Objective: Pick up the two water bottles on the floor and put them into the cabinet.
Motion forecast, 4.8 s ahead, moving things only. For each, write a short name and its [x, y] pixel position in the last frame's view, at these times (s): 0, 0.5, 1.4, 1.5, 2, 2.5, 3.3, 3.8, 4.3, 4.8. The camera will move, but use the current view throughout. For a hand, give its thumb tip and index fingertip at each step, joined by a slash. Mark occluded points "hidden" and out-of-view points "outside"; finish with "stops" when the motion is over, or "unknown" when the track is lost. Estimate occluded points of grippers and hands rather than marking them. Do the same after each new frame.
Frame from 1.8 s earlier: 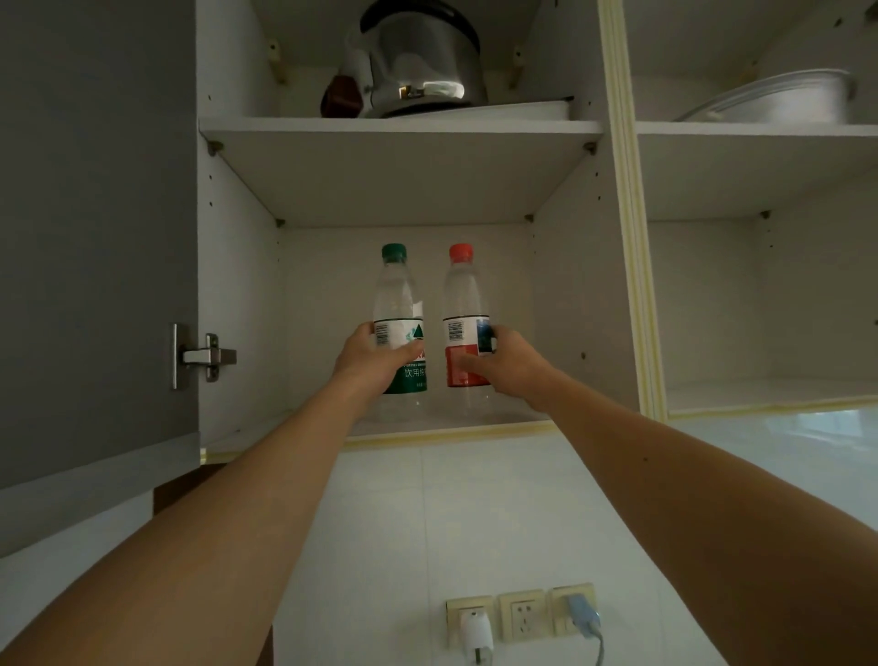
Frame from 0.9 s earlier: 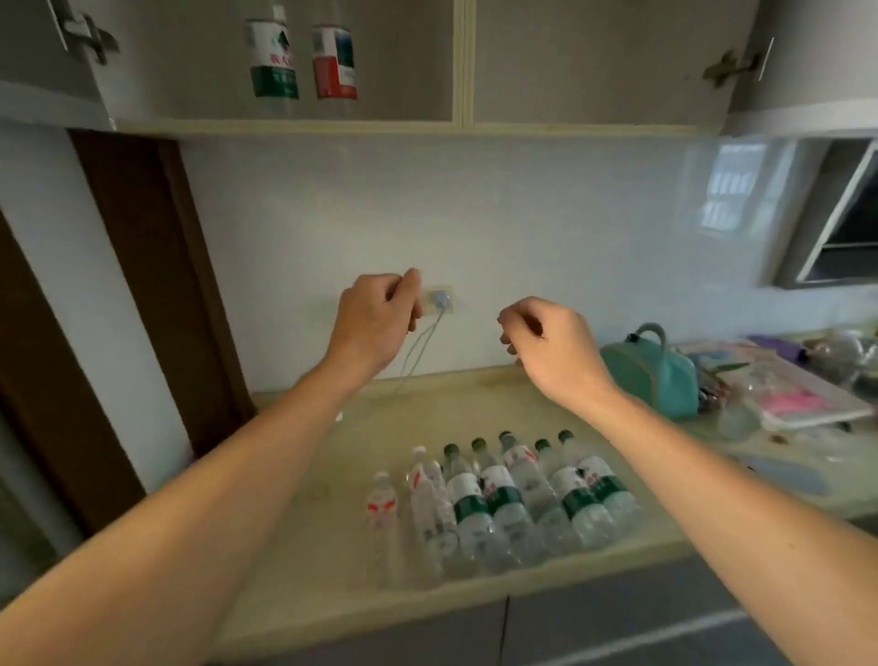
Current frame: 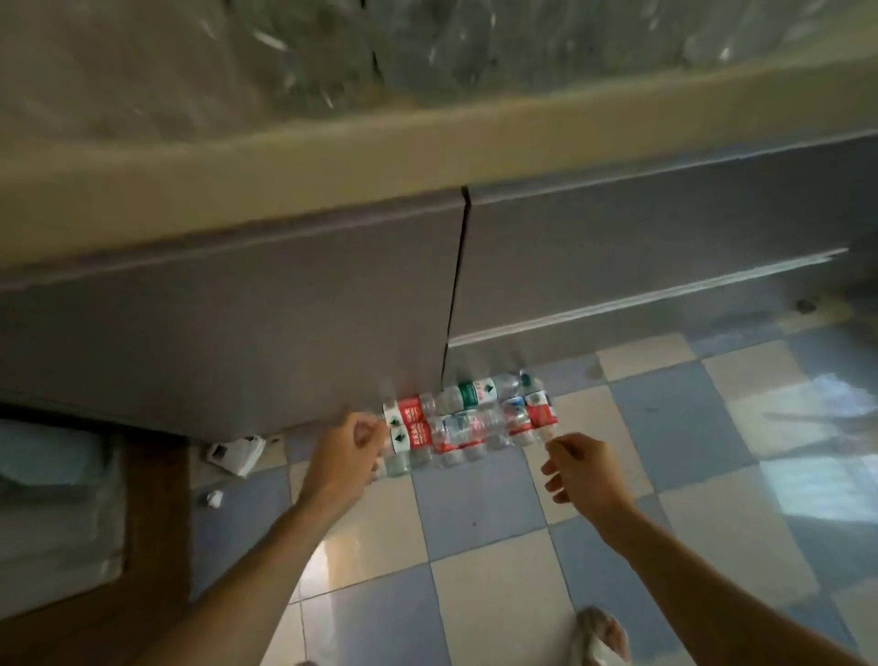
red-label water bottle: [405, 437] [401, 441] [420, 464] [432, 478] [444, 507] [440, 507] [428, 484] [403, 400] hidden hidden
unlabeled clear bottle with red cap: [476, 424] [490, 425] [487, 452] [484, 473] [476, 495] [479, 492] [487, 470] [540, 403] hidden hidden
left hand: [383, 421]/[383, 432] [371, 444]/[352, 453] [402, 461]/[395, 451] [424, 472]/[419, 459] [449, 512]/[445, 492] [459, 524]/[433, 492] [456, 494]/[428, 472] [453, 459]/[398, 404] unknown
right hand: [558, 451]/[544, 459] [521, 412]/[518, 415] [495, 439]/[499, 428] [484, 462]/[487, 446] [471, 500]/[474, 482] [469, 517]/[484, 474] [470, 495]/[479, 469] [505, 480]/[531, 400] unknown

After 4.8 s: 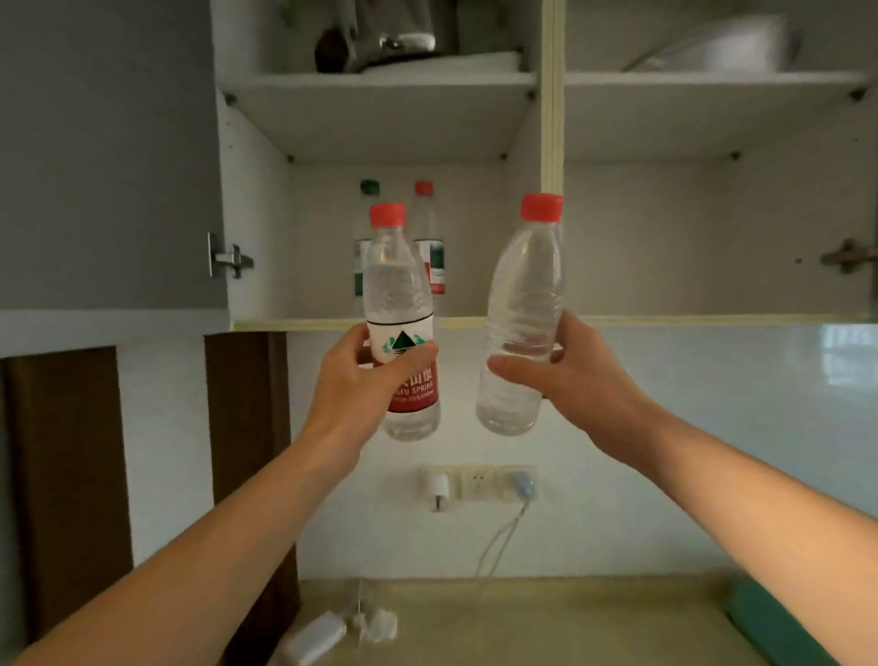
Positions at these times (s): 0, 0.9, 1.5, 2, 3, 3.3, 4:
red-label water bottle: [402, 327] [356, 237] [355, 240] [355, 240] hidden hidden hidden
unlabeled clear bottle with red cap: [521, 319] [426, 238] [423, 241] [418, 240] hidden hidden hidden
left hand: [430, 345]/[403, 321] [378, 240]/[367, 242] [376, 249]/[366, 251] [370, 262]/[354, 257] outside outside outside
right hand: [492, 362]/[506, 321] [411, 252]/[423, 242] [412, 259]/[419, 249] [421, 263]/[451, 245] outside outside outside

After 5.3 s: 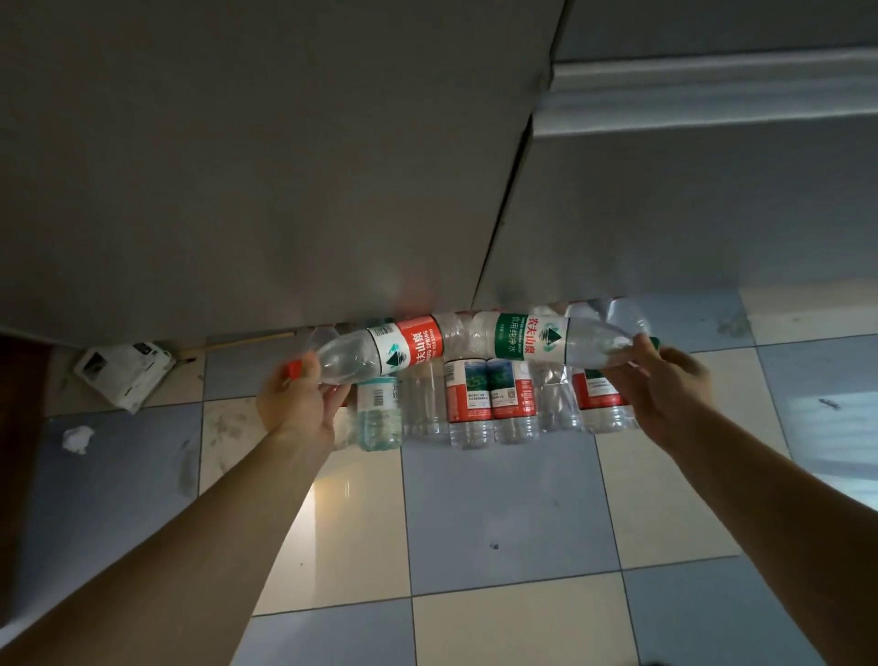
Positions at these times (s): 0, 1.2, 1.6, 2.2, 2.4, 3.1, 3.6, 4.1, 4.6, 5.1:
red-label water bottle: [384, 349] [410, 505] [405, 512] [408, 498] [406, 494] hidden hidden hidden hidden hidden
green-label water bottle: [551, 339] [493, 506] [498, 505] [496, 491] [502, 493] hidden hidden hidden hidden hidden
left hand: [318, 354]/[318, 356] [421, 520]/[421, 483] [429, 546]/[403, 474] [440, 516]/[411, 467] [444, 516]/[407, 465] unknown
right hand: [631, 338]/[619, 348] [489, 517]/[502, 482] [485, 537]/[521, 476] [464, 513]/[489, 469] [467, 520]/[493, 473] unknown

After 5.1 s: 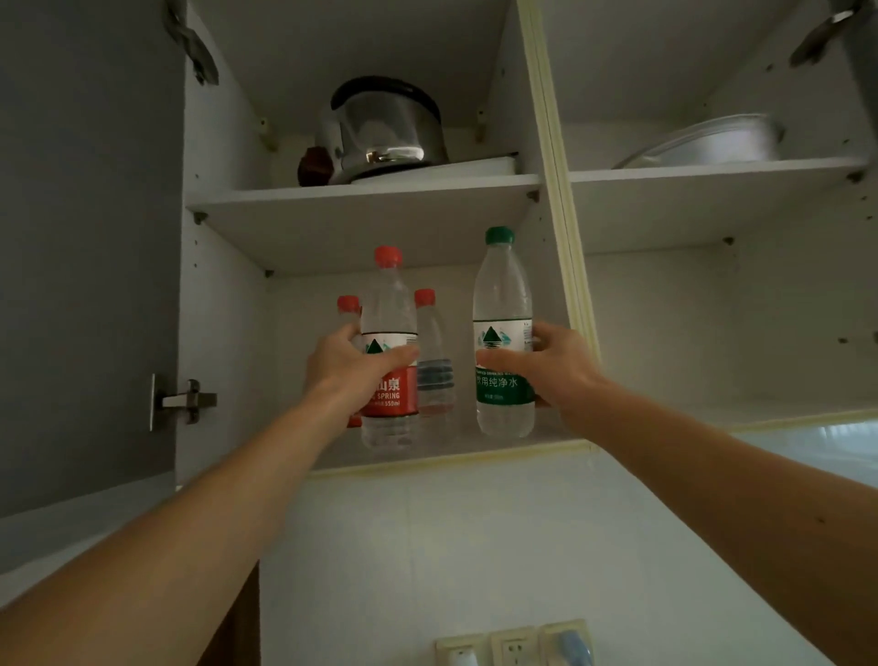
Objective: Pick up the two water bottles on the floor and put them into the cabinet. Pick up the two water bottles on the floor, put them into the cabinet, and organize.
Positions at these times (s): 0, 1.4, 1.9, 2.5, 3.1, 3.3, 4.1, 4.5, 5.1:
red-label water bottle: [388, 352] [421, 364] [420, 360] [420, 360] hidden hidden hidden hidden hidden
green-label water bottle: [503, 336] [489, 360] [487, 354] [487, 354] hidden hidden hidden hidden hidden
left hand: [418, 344]/[383, 325] [440, 397]/[418, 376] [424, 381]/[407, 383] [573, 575]/outside unknown
right hand: [477, 355]/[495, 338] [474, 398]/[488, 375] [478, 384]/[498, 361] outside unknown

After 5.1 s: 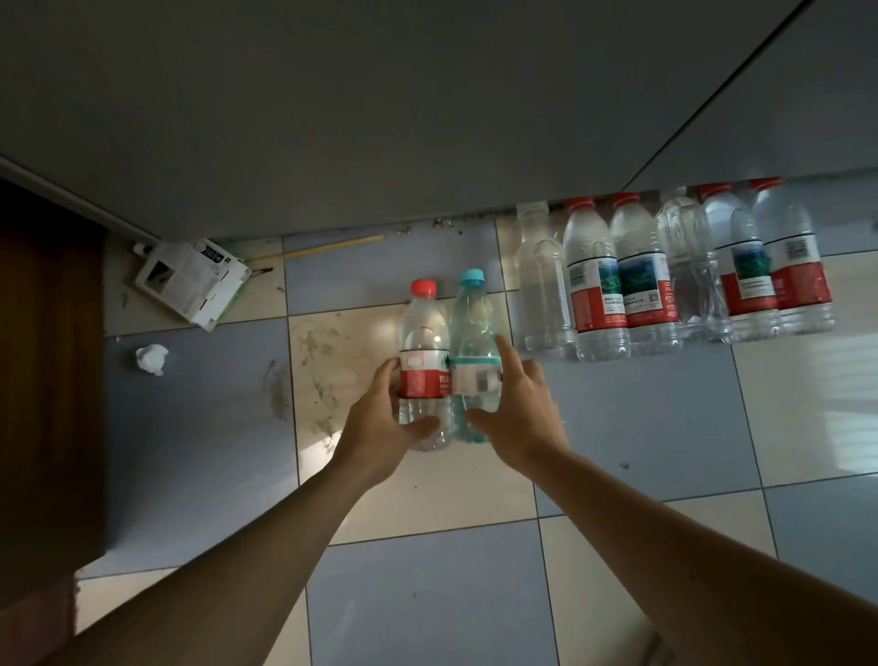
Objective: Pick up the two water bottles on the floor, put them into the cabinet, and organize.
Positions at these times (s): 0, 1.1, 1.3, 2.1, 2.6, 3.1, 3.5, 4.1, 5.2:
small red-label water bottle: [424, 367] [394, 331] [390, 310] [378, 322] [330, 343] hidden hidden hidden hidden
teal water bottle: [475, 360] [472, 326] [466, 314] [455, 355] [522, 363] hidden hidden hidden hidden
left hand: [446, 418]/[414, 361] [436, 333]/[405, 278] [433, 326]/[397, 272] [438, 355]/[404, 292] [419, 367]/[384, 308] unknown
right hand: [463, 409]/[492, 331] [454, 327]/[489, 262] [449, 327]/[484, 261] [444, 391]/[471, 343] [471, 402]/[494, 359] unknown

